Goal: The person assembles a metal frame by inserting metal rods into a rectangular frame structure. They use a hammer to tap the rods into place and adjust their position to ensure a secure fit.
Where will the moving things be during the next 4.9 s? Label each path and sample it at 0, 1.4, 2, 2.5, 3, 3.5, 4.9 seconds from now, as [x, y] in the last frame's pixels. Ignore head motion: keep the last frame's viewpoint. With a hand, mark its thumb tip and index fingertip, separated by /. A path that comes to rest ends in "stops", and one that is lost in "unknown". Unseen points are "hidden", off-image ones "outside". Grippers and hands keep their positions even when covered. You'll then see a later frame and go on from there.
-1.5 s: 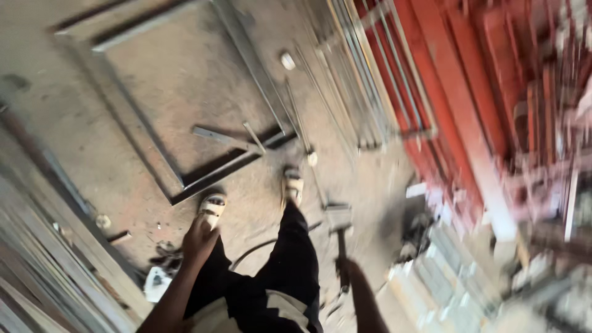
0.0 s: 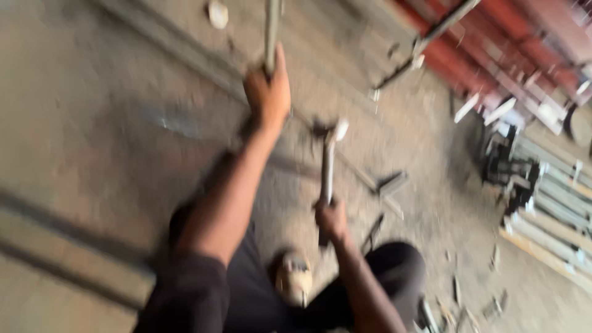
metal-handled hammer: [328, 171] [393, 197] [413, 210] stops
flat metal bar with holes: [236, 148] [236, 148] [236, 148] [244, 178] [239, 173] [231, 160] [225, 170]
round metal rod: [271, 46] [274, 119] [353, 155] [351, 174] [350, 218] [346, 218] [339, 211]
left hand: [276, 44]/[277, 74] [258, 52]/[255, 77] [366, 163]/[349, 178] [251, 189]/[241, 167] [247, 172]/[227, 185] [237, 171]/[229, 178] [224, 187]/[211, 169]
right hand: [315, 195]/[314, 198] [381, 222]/[382, 224] [367, 206]/[365, 206] [385, 249]/[379, 255] [373, 249]/[372, 250] [364, 247]/[362, 249] [358, 246]/[357, 248]

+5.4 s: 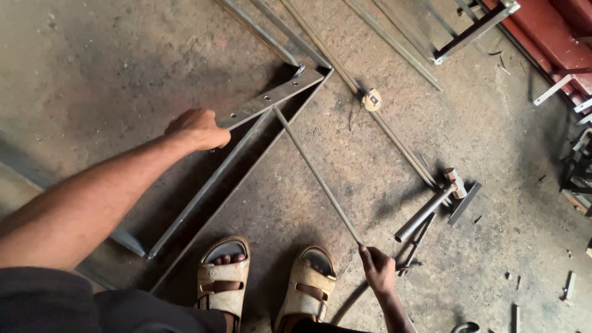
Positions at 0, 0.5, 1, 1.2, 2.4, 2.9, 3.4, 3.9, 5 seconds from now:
flat metal bar with holes: [217, 129] [224, 124] [225, 130] [224, 131] [296, 160] [381, 250] [303, 167] [255, 136] [230, 160]
round metal rod: [340, 213] [341, 204] [343, 209] [353, 212] [377, 212] [389, 218] [402, 225] [373, 184] [374, 195]
left hand: [218, 140]/[209, 128] [224, 138]/[220, 147] [223, 139]/[224, 151] [222, 144]/[217, 153] [253, 193]/[249, 185] [280, 251]/[284, 223] [257, 209]/[253, 199] [232, 179]/[227, 181] [226, 188]/[225, 193]
right hand: [361, 247]/[363, 250] [364, 245]/[363, 247] [361, 246]/[360, 248] [373, 244]/[374, 244] [406, 249]/[390, 260] [412, 243]/[410, 241] [432, 254]/[420, 259] [433, 242]/[425, 261] [398, 222]/[400, 221]

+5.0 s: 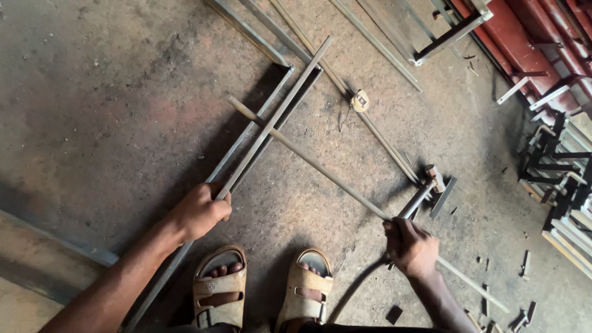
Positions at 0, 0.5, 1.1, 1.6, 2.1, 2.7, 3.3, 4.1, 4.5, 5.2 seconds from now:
flat metal bar with holes: [233, 180] [234, 184] [249, 193] [250, 190] [264, 201] [272, 195] [261, 207] [240, 200] [215, 147] [134, 114]
round metal rod: [365, 203] [362, 201] [333, 195] [314, 176] [287, 152] [280, 136] [266, 141] [235, 126] [216, 87] [116, 47]
left hand: [226, 208]/[225, 213] [229, 210]/[226, 218] [237, 219]/[230, 222] [238, 218]/[232, 222] [251, 223]/[245, 223] [259, 227]/[249, 235] [250, 233]/[243, 235] [233, 228]/[228, 235] [203, 188]/[204, 187] [141, 116]/[123, 139]
right hand: [390, 226]/[392, 226] [389, 219]/[389, 220] [360, 229]/[358, 227] [371, 222]/[370, 238] [352, 206]/[349, 216] [336, 183]/[340, 184] [344, 205]/[343, 221] [320, 183]/[322, 195] [298, 145]/[307, 155] [214, 107]/[224, 116]

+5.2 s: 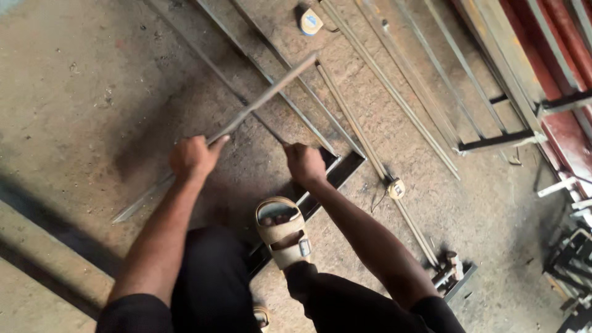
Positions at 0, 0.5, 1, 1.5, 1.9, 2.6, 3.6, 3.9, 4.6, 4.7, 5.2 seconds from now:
flat metal bar with holes: [220, 135] [229, 162] [245, 161] [226, 117] [206, 105] [193, 110] [212, 90] [210, 92] [182, 94] [182, 98] [184, 87]
round metal rod: [227, 81] [246, 142] [240, 137] [224, 99] [219, 91] [222, 132] [224, 69] [229, 78] [223, 111] [223, 114] [211, 49]
left hand: [226, 139]/[204, 153] [235, 163]/[217, 163] [258, 154]/[244, 166] [236, 112]/[223, 124] [222, 99]/[209, 108] [209, 107]/[193, 112] [229, 87]/[211, 91] [226, 91]/[207, 95] [194, 97]/[174, 101] [196, 100]/[177, 100] [197, 90]/[173, 97]
right hand: [286, 147]/[290, 155] [293, 166]/[286, 173] [291, 173]/[296, 179] [293, 139]/[300, 153] [279, 131]/[283, 150] [319, 109]/[310, 124] [303, 170]/[309, 171] [302, 163]/[309, 169] [289, 166]/[297, 170] [290, 169]/[295, 171] [376, 103]/[376, 104]

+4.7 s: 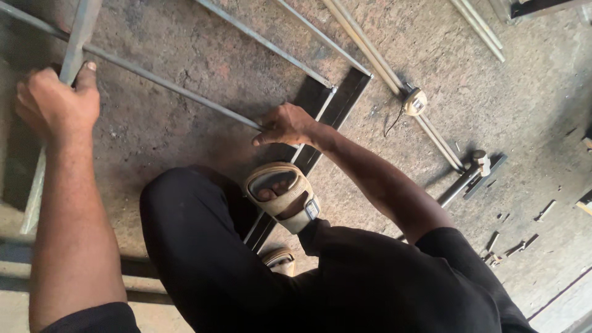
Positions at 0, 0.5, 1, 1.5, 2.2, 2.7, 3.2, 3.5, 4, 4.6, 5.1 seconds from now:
flat metal bar with holes: [68, 79] [61, 46] [47, 14] [51, 26] [34, 23] [51, 40] [35, 45] [52, 54] [59, 67] [60, 71] [65, 68]
round metal rod: [143, 74] outside outside outside outside outside outside [128, 16] [144, 27] [142, 30] [149, 30]
round metal rod: [475, 26] [475, 26] [475, 26] outside [358, 44] [316, 168] [272, 174] [265, 183] [263, 178] [264, 183] [269, 178]
left hand: [90, 72]/[64, 86] [85, 45]/[58, 68] [71, 1]/[47, 29] [73, 7]/[51, 28] outside/[35, 16] [48, 87]/[14, 91] [33, 89]/[6, 92] [50, 95]/[25, 100] [62, 107]/[40, 113] [65, 113]/[42, 120] [70, 113]/[50, 122]
right hand: [256, 146]/[267, 136] [387, 2]/[387, 0] outside outside [391, 78]/[386, 82] [348, 186]/[349, 183] [302, 172]/[307, 177] [294, 178]/[298, 178] [294, 173]/[301, 180] [294, 175]/[299, 182] [298, 172]/[299, 176]

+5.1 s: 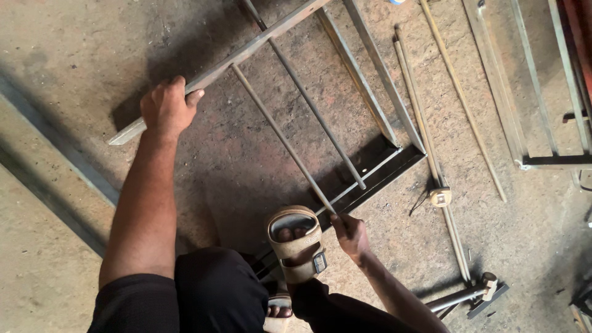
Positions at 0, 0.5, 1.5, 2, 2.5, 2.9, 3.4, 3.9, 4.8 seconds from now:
flat metal bar with holes: [224, 67] [222, 70] [220, 72] [220, 72] [231, 76] [232, 86] [229, 82] [229, 85] [224, 85]
round metal rod: [290, 70] [288, 72] [284, 71] [283, 73] [277, 60] [271, 54] [261, 45] [262, 49] [259, 51]
round metal rod: [324, 199] [322, 198] [323, 192] [302, 181] [289, 152] [284, 156] [263, 125] [253, 115] [231, 91]
left hand: [201, 93]/[181, 92] [200, 94]/[181, 93] [199, 98]/[182, 96] [198, 99]/[181, 98] [203, 102]/[187, 102] [207, 110]/[194, 107] [200, 109]/[185, 113] [200, 109]/[185, 111] [196, 111]/[180, 116]
right hand: [335, 216]/[331, 224] [333, 215]/[333, 222] [334, 207]/[333, 216] [318, 203]/[320, 209] [304, 182]/[314, 186] [301, 181]/[296, 184] [281, 145]/[278, 154] [290, 172]/[294, 175] [269, 144]/[271, 159]

